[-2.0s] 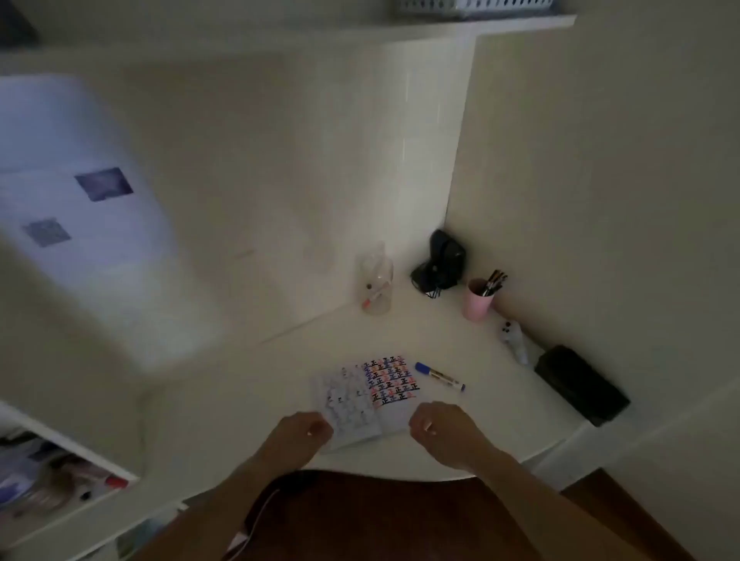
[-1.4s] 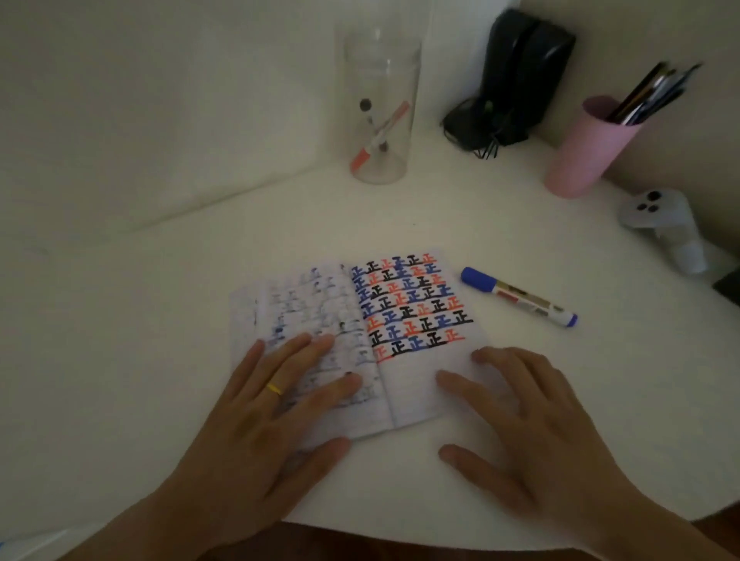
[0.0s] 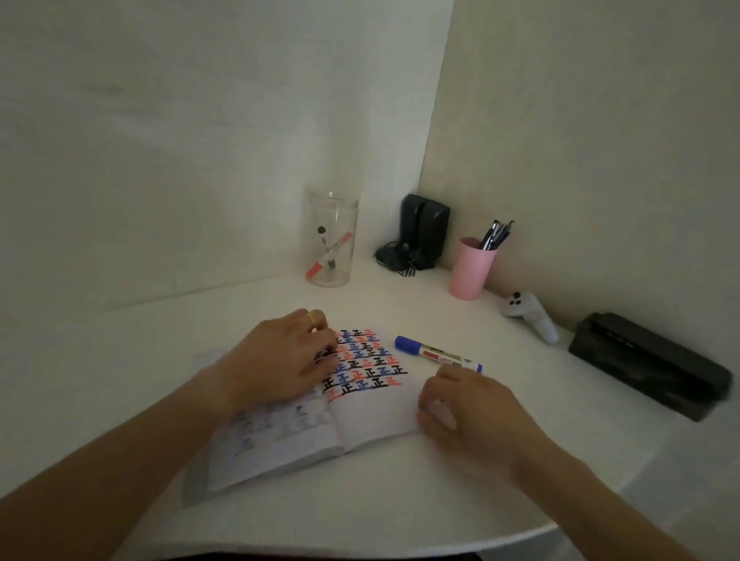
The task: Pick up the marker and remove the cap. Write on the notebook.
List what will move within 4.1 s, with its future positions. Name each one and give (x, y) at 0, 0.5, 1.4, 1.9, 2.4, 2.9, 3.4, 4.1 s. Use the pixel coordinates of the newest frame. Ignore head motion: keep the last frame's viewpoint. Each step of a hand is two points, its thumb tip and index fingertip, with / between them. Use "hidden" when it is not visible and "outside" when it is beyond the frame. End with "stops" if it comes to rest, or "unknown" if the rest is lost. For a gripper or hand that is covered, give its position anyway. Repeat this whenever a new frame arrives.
white marker with blue end: (446, 357) (439, 359) (384, 313) (385, 308) (440, 300) (418, 312) (445, 342) (449, 347)
blue marker cap: (407, 345) (407, 336) (345, 331) (347, 328) (316, 308) (320, 346) stops
left hand: (340, 357)/(333, 350) (338, 355)/(341, 346) (352, 342)/(354, 322) (361, 327)/(347, 345) (330, 321)/(318, 325) (335, 349)/(326, 347) (335, 358)/(326, 351) (336, 359)/(328, 351)
right hand: (417, 403)/(415, 398) (402, 342)/(388, 325) (348, 328)/(346, 323) (364, 303)/(358, 325) (425, 290)/(417, 297) (401, 309)/(396, 318) (419, 347)/(415, 348) (418, 361)/(418, 366)

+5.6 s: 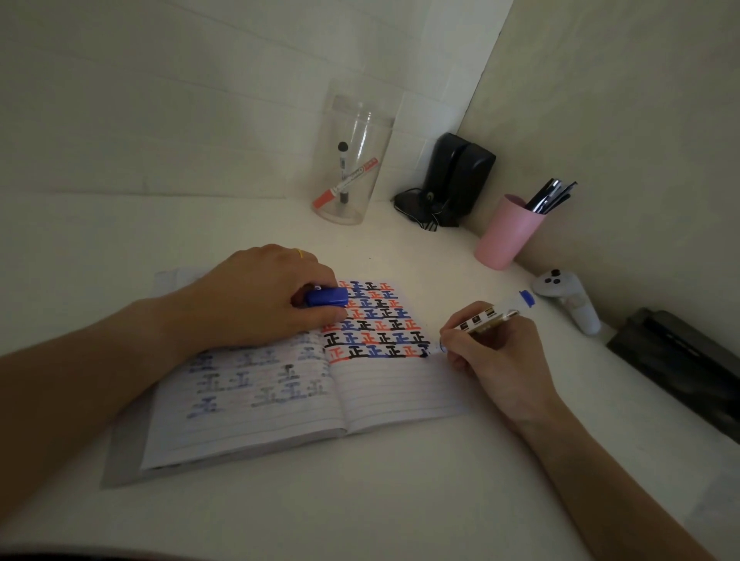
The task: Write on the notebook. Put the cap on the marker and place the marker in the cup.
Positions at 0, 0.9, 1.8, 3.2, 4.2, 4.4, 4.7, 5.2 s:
white marker with blue end: (486, 320) (449, 243) (387, 258) (401, 245) (366, 103) (349, 167) stops
blue marker cap: (327, 296) (326, 298) (321, 260) (360, 279) (358, 140) (344, 201) stops
left hand: (349, 311)/(338, 298) (350, 309)/(339, 295) (338, 260)/(352, 235) (345, 256)/(321, 273) (305, 264)/(286, 261) (304, 267)/(285, 262) (303, 266)/(285, 262) (298, 274)/(290, 267)
right hand: (445, 338)/(443, 343) (416, 240)/(421, 242) (380, 253)/(370, 248) (387, 237)/(383, 235) (381, 77)/(375, 63) (374, 99)/(364, 106) (377, 82)/(369, 89) (386, 289)/(389, 283)

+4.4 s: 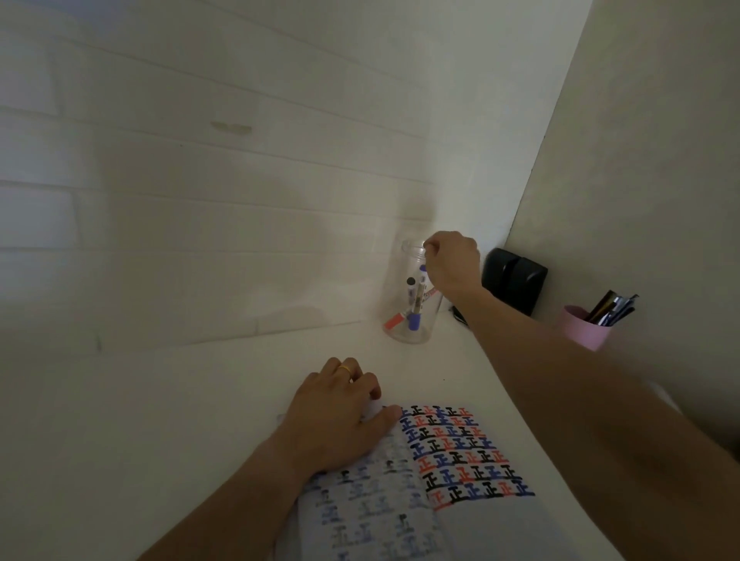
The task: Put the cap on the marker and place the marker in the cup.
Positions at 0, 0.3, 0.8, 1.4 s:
right hand: (437, 245)/(428, 249) (443, 241)/(435, 243) (473, 423)/(472, 413) (473, 410)/(469, 402)

